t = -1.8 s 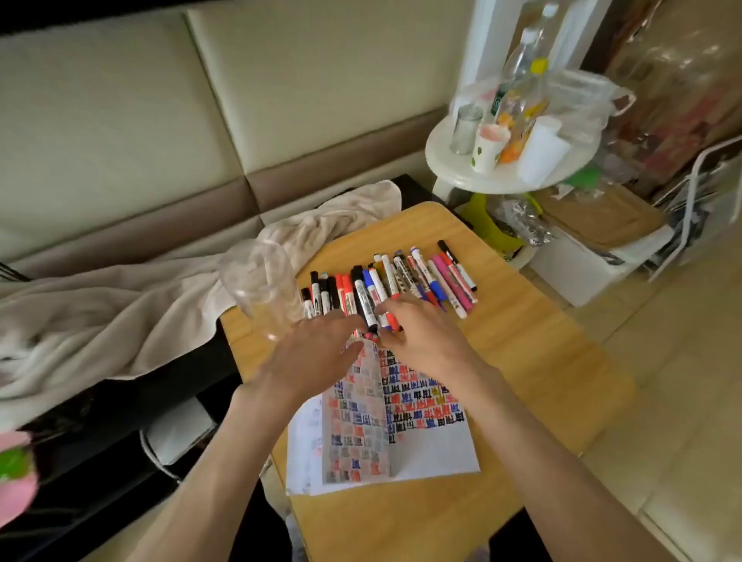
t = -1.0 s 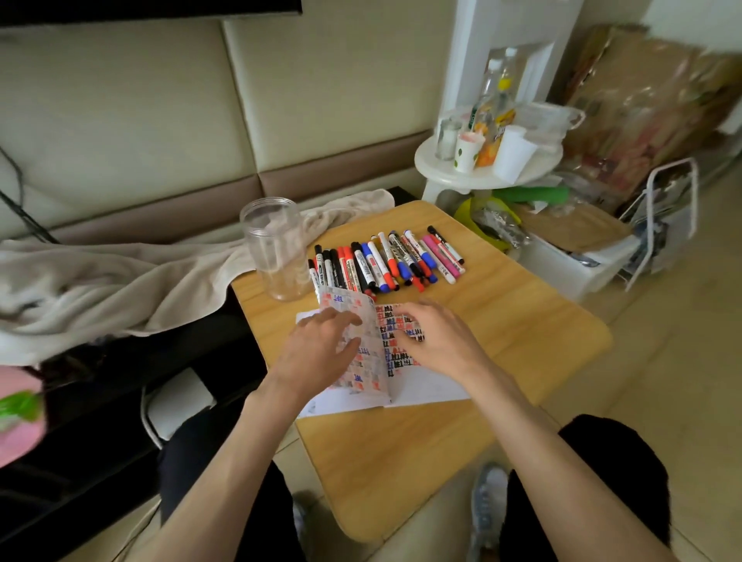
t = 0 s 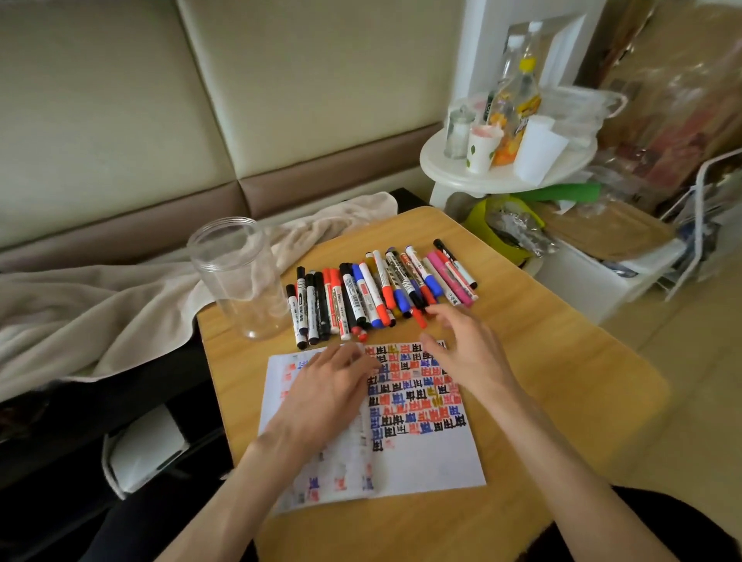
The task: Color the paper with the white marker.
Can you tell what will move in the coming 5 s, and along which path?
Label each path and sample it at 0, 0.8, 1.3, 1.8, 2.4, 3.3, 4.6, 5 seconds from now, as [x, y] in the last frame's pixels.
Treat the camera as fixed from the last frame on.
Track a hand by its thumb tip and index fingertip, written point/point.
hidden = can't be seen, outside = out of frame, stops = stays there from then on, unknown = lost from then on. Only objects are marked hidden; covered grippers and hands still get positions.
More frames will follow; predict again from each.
white marker: [443, 284] [445, 287] [458, 305] [437, 332] [420, 348] [427, 367] [454, 391] [449, 411]
left hand: [371, 373]/[377, 360] [364, 344]/[370, 327] [391, 379]/[391, 357] [399, 372]/[397, 344] [387, 369]/[381, 368] [382, 385]/[379, 415] [368, 403]/[369, 398] [372, 412]/[371, 405]
right hand: [421, 335]/[427, 304] [456, 317]/[467, 309] [465, 325]/[475, 323] [472, 312]/[470, 311] [401, 351]/[394, 356] [405, 377]/[397, 371] [420, 404]/[420, 399] [413, 424]/[415, 421]

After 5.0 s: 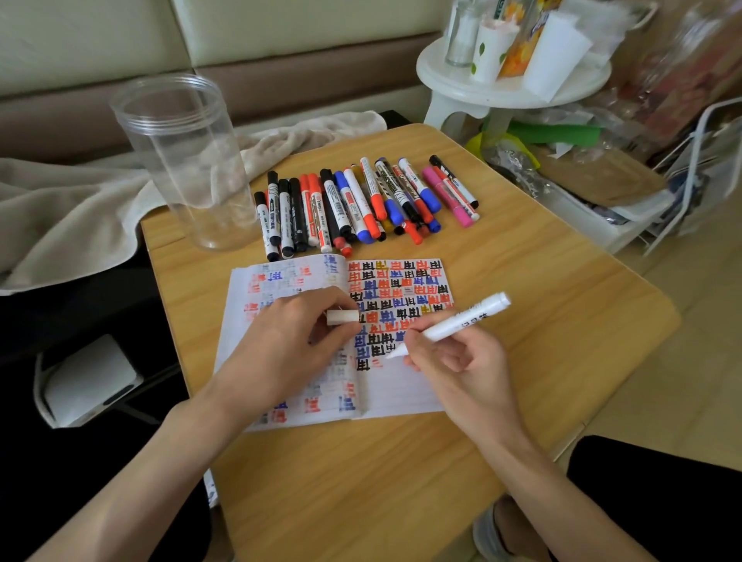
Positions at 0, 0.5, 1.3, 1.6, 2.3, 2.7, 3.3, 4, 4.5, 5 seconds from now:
white marker: [450, 326] [444, 326] [444, 326] [450, 324] [449, 328] [448, 327] [450, 327] [460, 322] [455, 308] [432, 310]
left hand: [359, 325]/[358, 317] [361, 329]/[357, 318] [355, 332]/[354, 321] [351, 335]/[351, 325] [352, 338]/[350, 325] [353, 337]/[351, 325] [354, 337]/[352, 324] [345, 319]/[356, 299] [372, 330]/[369, 314] [375, 329]/[374, 311]
right hand: [408, 339]/[411, 334] [404, 340]/[407, 332] [403, 340]/[407, 334] [408, 336]/[413, 333] [408, 338]/[411, 334] [404, 338]/[409, 334] [405, 342]/[411, 338] [416, 336]/[418, 333] [427, 311]/[425, 299] [410, 317]/[414, 300]

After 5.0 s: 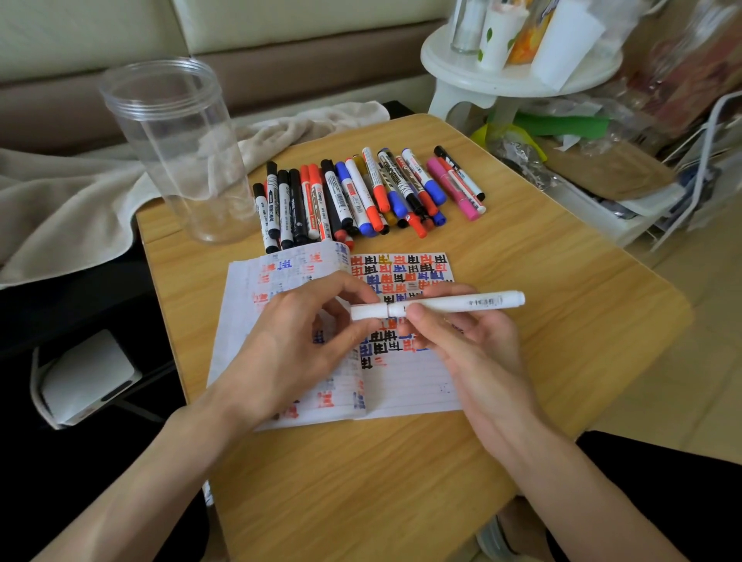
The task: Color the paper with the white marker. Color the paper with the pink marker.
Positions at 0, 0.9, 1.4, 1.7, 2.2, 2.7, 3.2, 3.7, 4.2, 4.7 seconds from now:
white marker: [438, 306] [403, 296] [407, 294] [490, 264] [521, 271] [520, 278] stops
pink marker: [452, 189] [452, 189] [452, 189] [452, 189] [452, 189] [452, 189] [455, 187] [464, 180] [406, 221] [416, 242]
left hand: [378, 325]/[377, 307] [346, 289]/[353, 282] [361, 285]/[372, 272] [373, 270]/[375, 227] [372, 278]/[388, 250] [373, 291]/[387, 272] [355, 312]/[363, 299] [346, 306]/[356, 295] [356, 272]/[332, 181] [375, 263]/[372, 243]
right hand: [415, 313]/[419, 296] [420, 307]/[412, 284] [417, 309]/[411, 292] [492, 282]/[494, 277] [510, 279]/[522, 264] [466, 228]/[479, 211] [460, 211]/[482, 206] [485, 193]/[497, 192] [459, 234]/[452, 226] [472, 237]/[455, 225]

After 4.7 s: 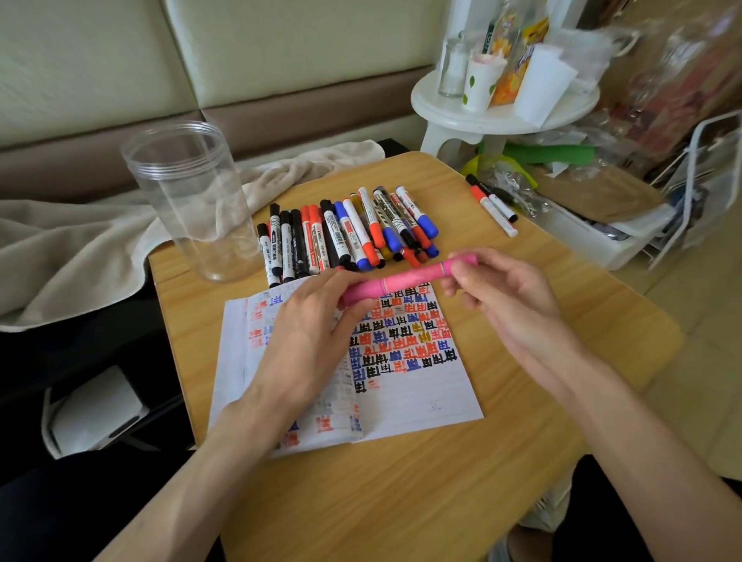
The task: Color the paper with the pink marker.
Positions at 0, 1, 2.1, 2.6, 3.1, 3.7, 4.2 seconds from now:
pink marker: [408, 278] [404, 298] [436, 348] [430, 344] [432, 346] [431, 351] [441, 343]
left hand: [371, 299]/[368, 280] [361, 315]/[367, 321] [341, 345]/[344, 332] stops
right hand: [459, 273]/[444, 261] [398, 300]/[388, 301] [400, 363]/[399, 360] [396, 360]/[397, 364] [404, 360]/[400, 363] [398, 370]/[397, 369] [405, 360]/[406, 360]

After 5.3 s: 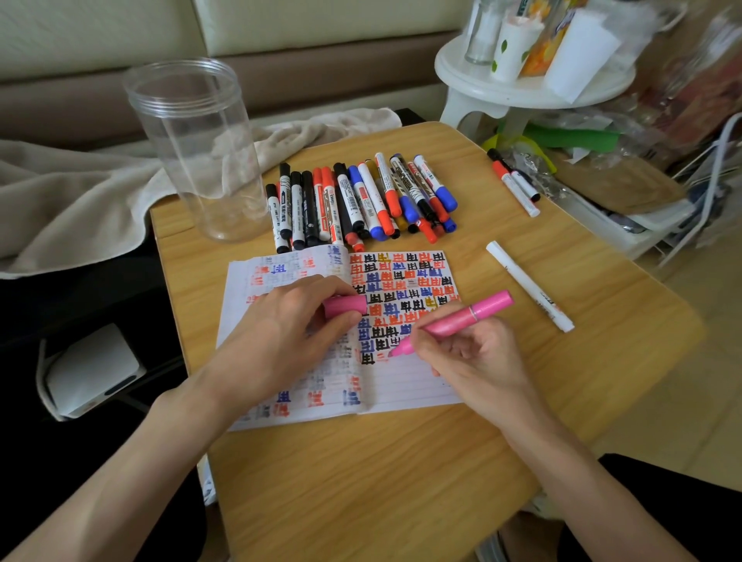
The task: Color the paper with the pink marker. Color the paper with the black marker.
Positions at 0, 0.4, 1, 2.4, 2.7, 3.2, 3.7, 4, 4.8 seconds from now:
pink marker: [452, 323] [457, 320] [461, 315] [420, 295] [415, 298] [475, 278] [522, 277] [516, 274] [528, 292]
red-capped marker with white barrel: hidden hidden hidden hidden hidden hidden hidden [476, 176] [500, 167]
left hand: [360, 314]/[358, 301] [360, 316]/[359, 301] [364, 314]/[362, 298] [374, 298]/[380, 278] [367, 290]/[372, 278] [409, 302]/[422, 231] [409, 305]/[421, 257] [403, 307]/[414, 265] [403, 297]/[411, 258]
right hand: [411, 340]/[411, 342] [417, 338]/[415, 335] [423, 329]/[422, 328] [433, 310]/[427, 284] [423, 311]/[417, 285] [468, 294]/[474, 281] [512, 285]/[532, 261] [506, 284]/[521, 264] [510, 201]/[533, 190]

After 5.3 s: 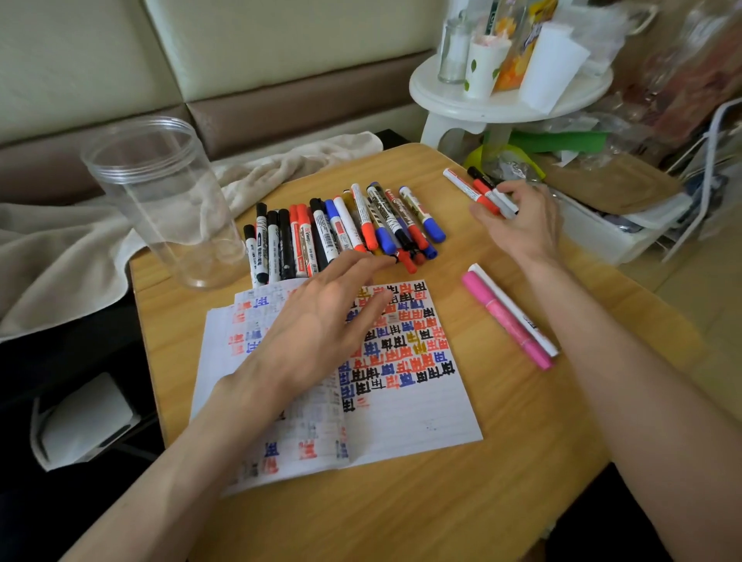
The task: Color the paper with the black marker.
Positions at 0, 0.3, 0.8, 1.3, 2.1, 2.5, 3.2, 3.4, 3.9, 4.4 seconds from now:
black-capped marker with white barrel: [492, 189] [491, 187] [474, 191] [439, 205] [464, 205] [470, 211] [413, 259] [416, 302] [434, 327] [528, 288]
red-capped marker with white barrel: [494, 199] [494, 195] [477, 197] [451, 228] [464, 228] stops
red-capped marker with white barrel: [471, 191] [474, 191] [459, 191] [426, 212] [439, 210] stops
left hand: [389, 291]/[392, 258] [398, 289]/[402, 258] [389, 291]/[396, 258] [376, 292]/[378, 260] [372, 294]/[375, 258] [373, 294]/[375, 257] [364, 295]/[359, 220] [362, 314]/[361, 304] [382, 351]/[382, 340] [319, 335]/[322, 356]
right hand: [471, 204]/[495, 191] [468, 202]/[492, 183] [459, 207]/[459, 192] [437, 211]/[435, 200] [470, 208]/[474, 214] [476, 217]/[481, 217] [425, 264]/[420, 254] [425, 300]/[423, 291] [403, 325]/[398, 328] [495, 288]/[481, 285]

